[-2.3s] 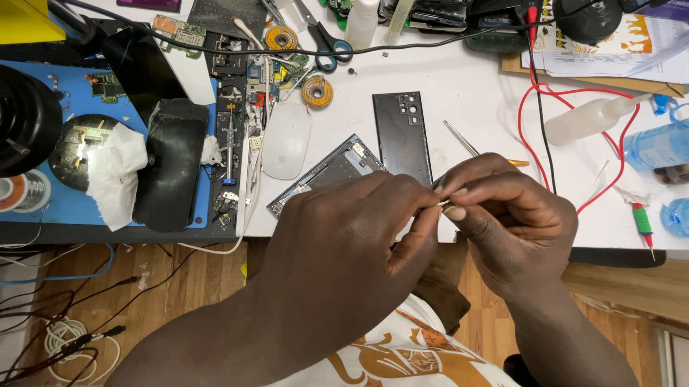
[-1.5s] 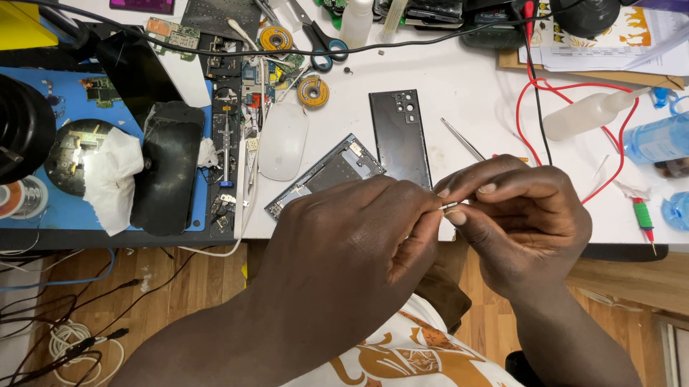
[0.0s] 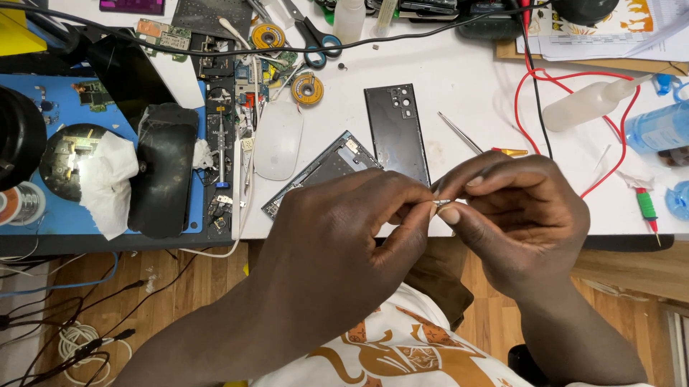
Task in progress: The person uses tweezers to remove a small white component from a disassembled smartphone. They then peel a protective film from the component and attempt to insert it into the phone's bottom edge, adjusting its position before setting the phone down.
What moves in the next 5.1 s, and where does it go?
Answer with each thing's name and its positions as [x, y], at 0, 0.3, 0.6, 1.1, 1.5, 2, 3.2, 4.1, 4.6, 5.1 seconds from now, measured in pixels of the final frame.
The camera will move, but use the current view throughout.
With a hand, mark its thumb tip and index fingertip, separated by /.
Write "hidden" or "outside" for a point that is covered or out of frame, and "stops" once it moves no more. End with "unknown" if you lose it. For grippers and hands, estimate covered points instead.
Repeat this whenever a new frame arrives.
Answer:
small silver-white SIM tray: [446, 202] [439, 197] [450, 198] [458, 197] stops
left hand: [424, 205]/[431, 207] [423, 202]/[431, 204] [437, 202]/[441, 196] [442, 201]/[448, 187] [444, 202]/[451, 188] [440, 199]/[450, 188] [440, 202]/[444, 198] [441, 204]/[446, 197] [441, 203]/[447, 196] [442, 205]/[444, 201]
right hand: [444, 209]/[477, 192] [445, 207]/[457, 183] [455, 207]/[466, 191] [463, 206]/[478, 190] [463, 206]/[478, 190] [462, 207]/[478, 189] [462, 202]/[499, 201] [463, 202]/[493, 201] [464, 203]/[493, 202] [463, 202]/[484, 204]

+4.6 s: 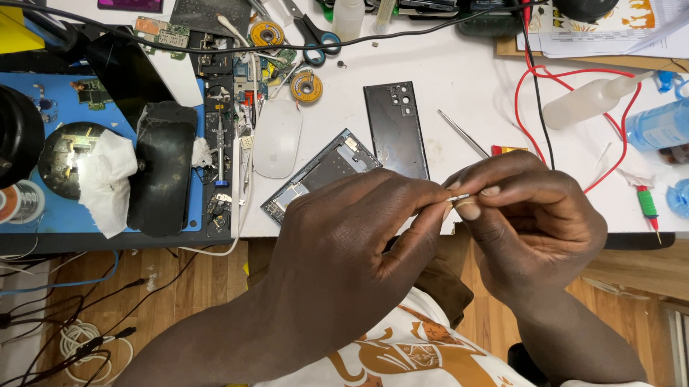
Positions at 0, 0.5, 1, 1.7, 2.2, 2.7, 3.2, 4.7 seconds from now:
small silver-white SIM tray: [459, 198] [458, 199] [455, 201] [446, 209] [440, 205] [422, 161] [414, 152] [450, 150]
left hand: [440, 201]/[445, 194] [440, 203]/[442, 199] [432, 200]/[436, 204] [427, 212]/[433, 210] [420, 207]/[427, 212] [389, 164]/[400, 129] [399, 166]/[408, 124] [413, 159]/[429, 134]
right hand: [463, 201]/[492, 200] [462, 201]/[483, 202] [457, 205]/[488, 203] [452, 214]/[492, 201] [445, 210]/[483, 191] [433, 169]/[452, 152] [421, 155]/[429, 140] [445, 161]/[465, 137]

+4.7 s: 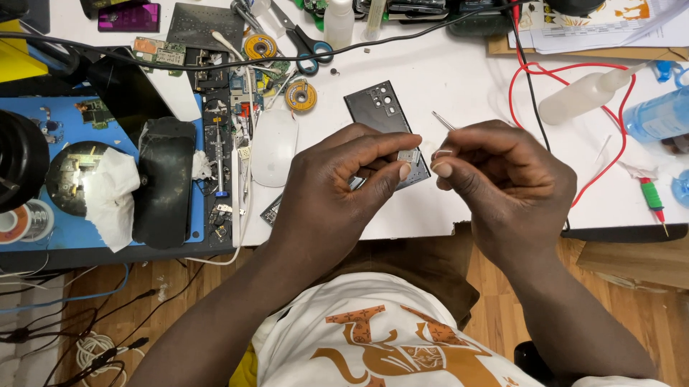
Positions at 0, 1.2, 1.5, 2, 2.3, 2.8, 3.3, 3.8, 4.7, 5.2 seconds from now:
disassembled black smartphone: [320, 187] [320, 187] [320, 187] [322, 186] [324, 184] [387, 177] [391, 188] [358, 186] [351, 186] [350, 188]
small silver-white SIM tray: [442, 153] [423, 164] [427, 158] [461, 157] [463, 164] [470, 167] [485, 179] [463, 185] [449, 172] [446, 171]
left hand: [404, 164]/[419, 139] [412, 173]/[423, 135] [399, 175]/[409, 108] [365, 192]/[333, 143] [367, 185]/[336, 151] [423, 193]/[373, 138] [404, 180]/[402, 172] [416, 176]/[409, 183] [420, 174]/[424, 185] [416, 168]/[418, 179]
right hand: [438, 164]/[457, 140] [418, 175]/[430, 151] [425, 166]/[433, 157] [452, 167]/[475, 131] [453, 174]/[481, 127] [479, 172]/[482, 159] [477, 190]/[511, 171] [458, 193]/[484, 164] [448, 183]/[463, 174] [444, 184]/[462, 178]

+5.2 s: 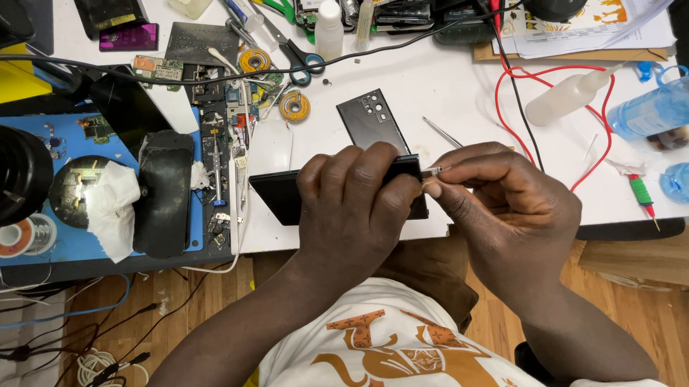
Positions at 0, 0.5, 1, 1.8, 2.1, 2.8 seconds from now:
disassembled black smartphone: [339, 191] [340, 190] [344, 191] [390, 192] [346, 203] [372, 177]
small silver-white SIM tray: [431, 172] [422, 166] [415, 168] hidden hidden hidden
left hand: [403, 171]/[405, 180] [386, 174]/[399, 176] [388, 179]/[400, 181] [405, 205]/[399, 155] [349, 160]/[343, 131] [448, 231]/[447, 236]
right hand: [430, 184]/[446, 179] [433, 181]/[446, 160] [431, 189]/[422, 175] [453, 201]/[432, 168] [401, 205]/[394, 152] [417, 210]/[387, 143]

